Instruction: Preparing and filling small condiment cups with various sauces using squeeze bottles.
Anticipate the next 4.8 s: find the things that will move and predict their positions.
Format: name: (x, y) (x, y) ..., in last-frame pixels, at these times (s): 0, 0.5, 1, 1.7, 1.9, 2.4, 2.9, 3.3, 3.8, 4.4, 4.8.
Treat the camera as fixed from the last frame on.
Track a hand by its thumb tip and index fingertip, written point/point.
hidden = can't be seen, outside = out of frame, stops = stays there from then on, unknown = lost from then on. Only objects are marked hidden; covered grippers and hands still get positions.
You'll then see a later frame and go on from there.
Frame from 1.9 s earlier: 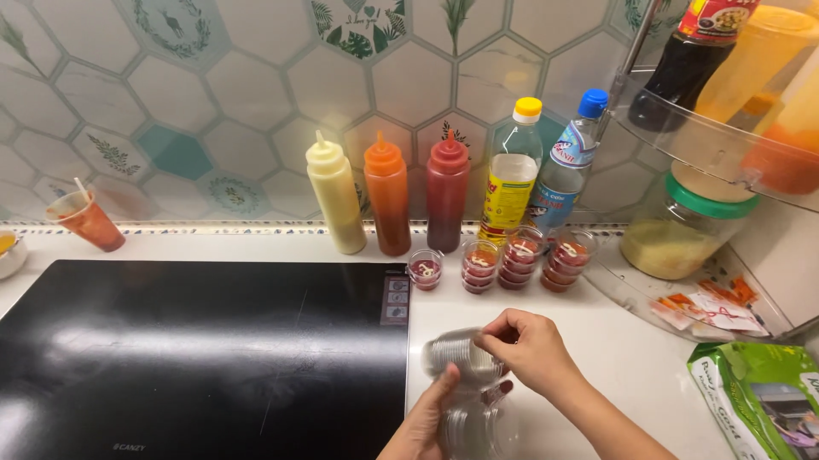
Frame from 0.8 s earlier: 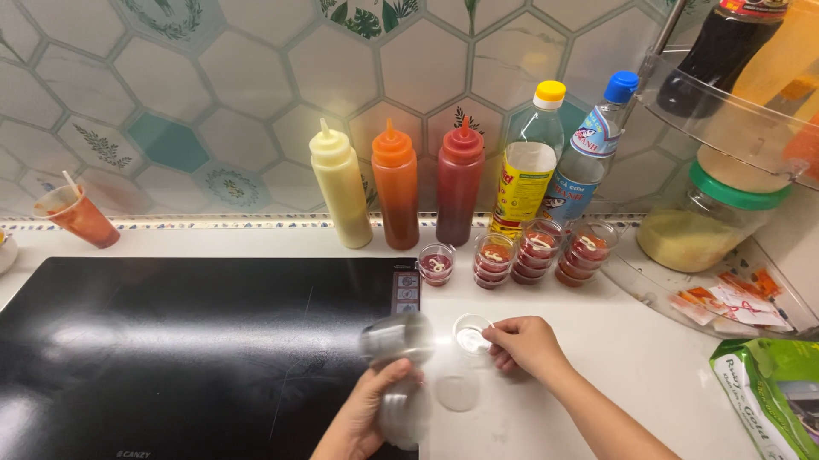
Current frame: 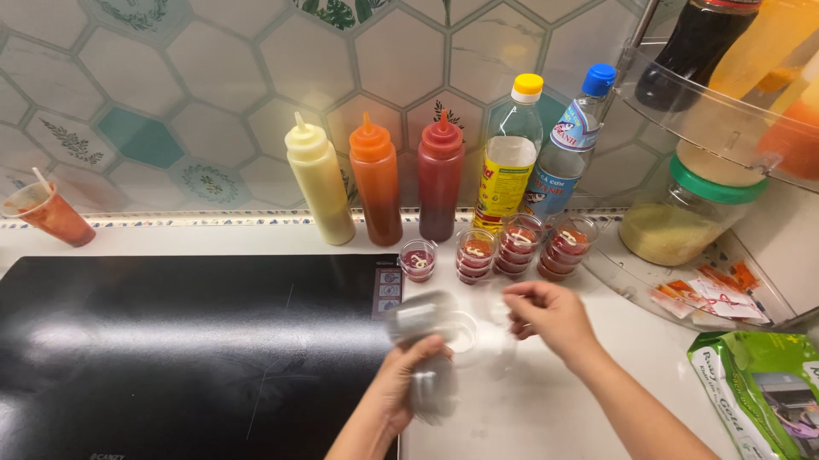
stack of clear plastic cups: (425, 335) (440, 331) (488, 326) (443, 310) (459, 320) (525, 323) (478, 304) (504, 322) (541, 325) (498, 312) (496, 330)
clear lidded condiment cup: hidden hidden hidden hidden hidden hidden (590, 297) (583, 321) stops
clear lidded condiment cup: hidden hidden hidden hidden hidden hidden hidden hidden hidden (637, 294) (621, 320)
left hand: (438, 340)/(443, 341) (456, 338)/(456, 335) (509, 335)/(506, 331) (459, 314)/(461, 318) (484, 324)/(485, 327) (560, 333)/(556, 325) (504, 310)/(498, 310) (531, 334)/(526, 330) (574, 338)/(568, 333) (527, 323)/(526, 322) (523, 347)/(520, 346)
right hand: (507, 301)/(500, 298) (518, 304)/(538, 292) (527, 306)/(519, 299) (571, 302)/(567, 304) (561, 311)/(564, 309) (563, 305)/(559, 304) (614, 286)/(611, 289) (596, 308)/(611, 291) (589, 312)/(579, 306) (643, 287)/(639, 276) (632, 316)/(645, 296)

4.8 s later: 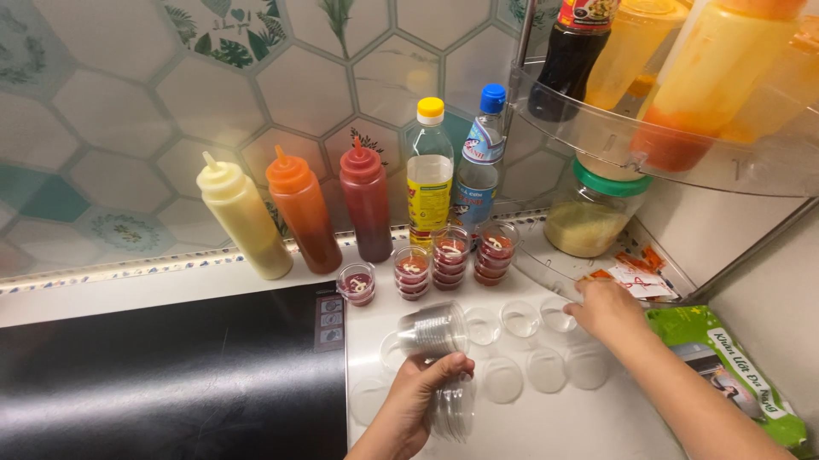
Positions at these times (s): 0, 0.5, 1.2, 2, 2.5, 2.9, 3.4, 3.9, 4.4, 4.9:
stack of clear plastic cups: (436, 342) (400, 386) (397, 420) (383, 392) (475, 391) (425, 379) (506, 405) (485, 373) (531, 383) (572, 380)
clear lidded condiment cup: hidden (449, 375) (434, 397) (417, 422) stops
clear lidded condiment cup: hidden hidden hidden hidden hidden (538, 428) (521, 441) stops
clear lidded condiment cup: hidden hidden hidden hidden hidden hidden hidden (586, 415) (569, 425) (569, 425)
left hand: (461, 355)/(462, 354) (422, 401)/(423, 400) (412, 448)/(415, 433) (402, 403)/(407, 397) (497, 421)/(494, 410) (450, 388)/(450, 387) (537, 447)/(531, 426) (514, 389)/(509, 389) (557, 406)/(548, 404) (604, 407)/(593, 402)
right hand: (567, 309)/(577, 289) (455, 364)/(462, 365) (436, 401)/(443, 384) (480, 425)/(488, 413) (509, 378)/(507, 372) (543, 412)/(543, 410) (537, 394)/(532, 374) (593, 395)/(581, 386) (572, 391)/(580, 365) (603, 368)/(588, 358)

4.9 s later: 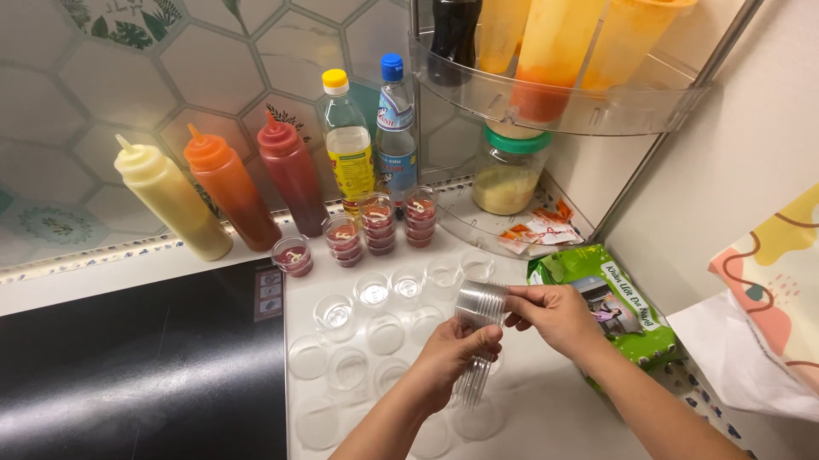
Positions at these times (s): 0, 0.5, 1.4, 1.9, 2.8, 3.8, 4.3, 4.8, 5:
stack of clear plastic cups: (480, 314) (476, 305) (411, 284) (433, 311) (256, 389) (286, 389) (338, 391) (283, 366) (314, 356)
clear lidded condiment cup: hidden hidden hidden hidden (311, 364) outside stops
clear lidded condiment cup: hidden hidden hidden hidden hidden hidden (364, 390) outside outside
left hand: (498, 328)/(497, 330) (487, 312)/(491, 321) (425, 284)/(432, 296) (447, 317)/(452, 330) (266, 389)/(292, 404) (286, 401)/(314, 411) (331, 400)/(355, 431) (276, 360)/(313, 379) (310, 354)/(342, 376)
right hand: (508, 302)/(498, 296) (503, 289)/(497, 278) (530, 312)/(523, 303) (514, 310)/(507, 288) (307, 354)/(304, 346) (344, 435)/(370, 411) (370, 377)/(370, 368) outside/(430, 440) outside/(442, 449)

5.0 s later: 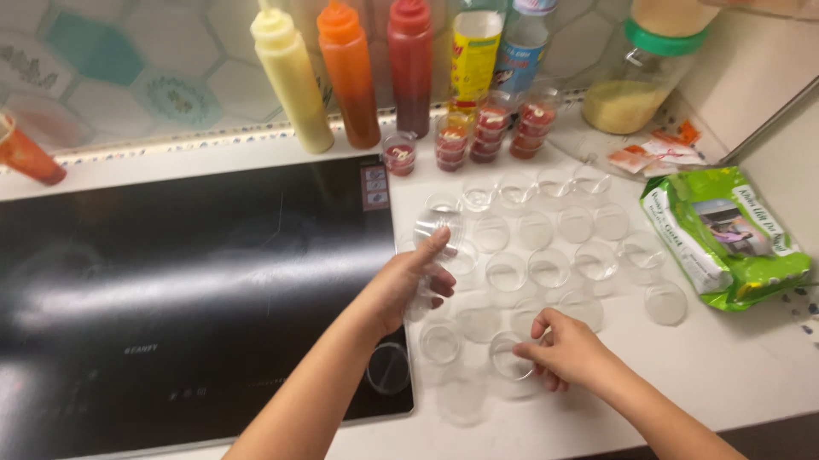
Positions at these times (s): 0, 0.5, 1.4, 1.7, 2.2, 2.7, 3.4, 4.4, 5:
stack of clear plastic cups: (435, 238) (568, 206) hidden hidden hidden hidden hidden hidden hidden
orange sauce squeeze bottle: (349, 77) (349, 77) (349, 77) (346, 80) (333, 32) (481, 80) (449, 103) (439, 116) (413, 110)
left hand: (439, 231)/(455, 262) (601, 214)/(610, 240) (388, 104)/(355, 89) (372, 83)/(308, 67) (361, 49)/(309, 19) (471, 132)/(485, 72) (465, 178)/(445, 132) (457, 183)/(439, 140) (449, 176)/(419, 119)
right hand: (518, 349)/(538, 338) (585, 260)/(582, 212) (517, 199)/(511, 157) (471, 187)/(459, 161) (495, 171)/(481, 165) (489, 57)/(461, 77) (445, 139)/(440, 87) (444, 140)/(435, 101) (419, 142)/(405, 94)

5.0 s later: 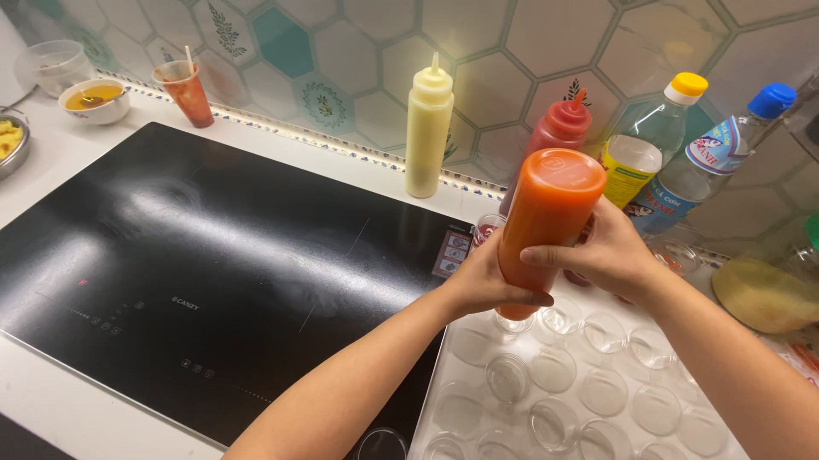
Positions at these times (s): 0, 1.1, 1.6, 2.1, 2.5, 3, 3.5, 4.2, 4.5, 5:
orange sauce squeeze bottle: (544, 230) (573, 247) (575, 250) (577, 249) (587, 235) (586, 237) (582, 240) (667, 221) (654, 253) (656, 256)
left hand: (547, 304)/(539, 226) (550, 309)/(550, 255) (557, 312)/(552, 258) (557, 310)/(553, 256) (566, 304)/(555, 242) (568, 307)/(556, 242) (561, 303)/(552, 242) (623, 296)/(612, 230) (623, 318)/(618, 253) (624, 319)/(621, 254)
right hand: (532, 256)/(537, 199) (565, 266)/(572, 219) (574, 262)/(577, 218) (571, 264)/(578, 219) (583, 247)/(591, 212) (580, 255)/(580, 212) (576, 259)/(583, 215) (656, 243)/(662, 194) (643, 271)/(655, 224) (645, 274)/(657, 229)

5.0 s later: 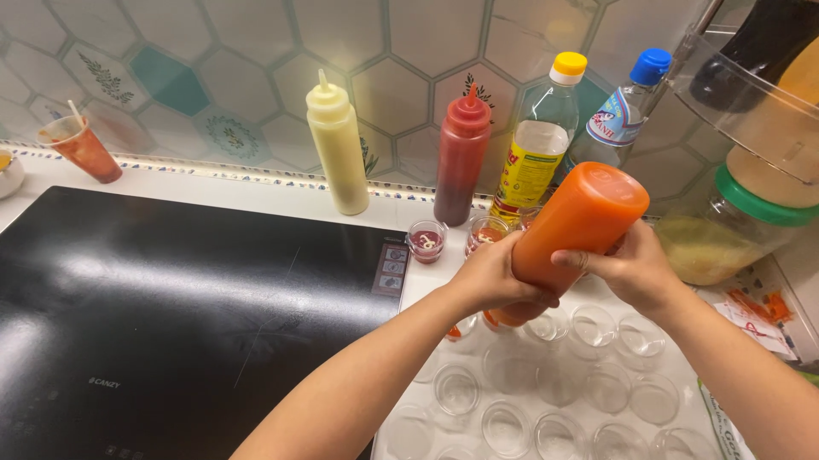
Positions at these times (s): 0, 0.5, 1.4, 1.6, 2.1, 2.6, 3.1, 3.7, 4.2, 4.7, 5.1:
orange sauce squeeze bottle: (569, 239) (568, 239) (592, 223) (621, 219) (632, 248) (627, 243) (632, 242) (675, 233) (692, 261) stops
left hand: (551, 307)/(543, 239) (553, 304)/(542, 239) (569, 300)/(556, 230) (594, 304)/(574, 234) (601, 315)/(592, 255) (597, 311)/(589, 250) (604, 311)/(593, 250) (631, 312)/(615, 238) (652, 327)/(643, 261) (653, 318)/(646, 256) (654, 322)/(646, 263)
right hand: (562, 258)/(569, 210) (560, 258)/(566, 211) (585, 244)/(590, 194) (612, 242)/(615, 187) (620, 271)/(630, 220) (613, 268)/(626, 213) (620, 267)/(631, 212) (663, 256)/(673, 207) (676, 281)/(698, 231) stops

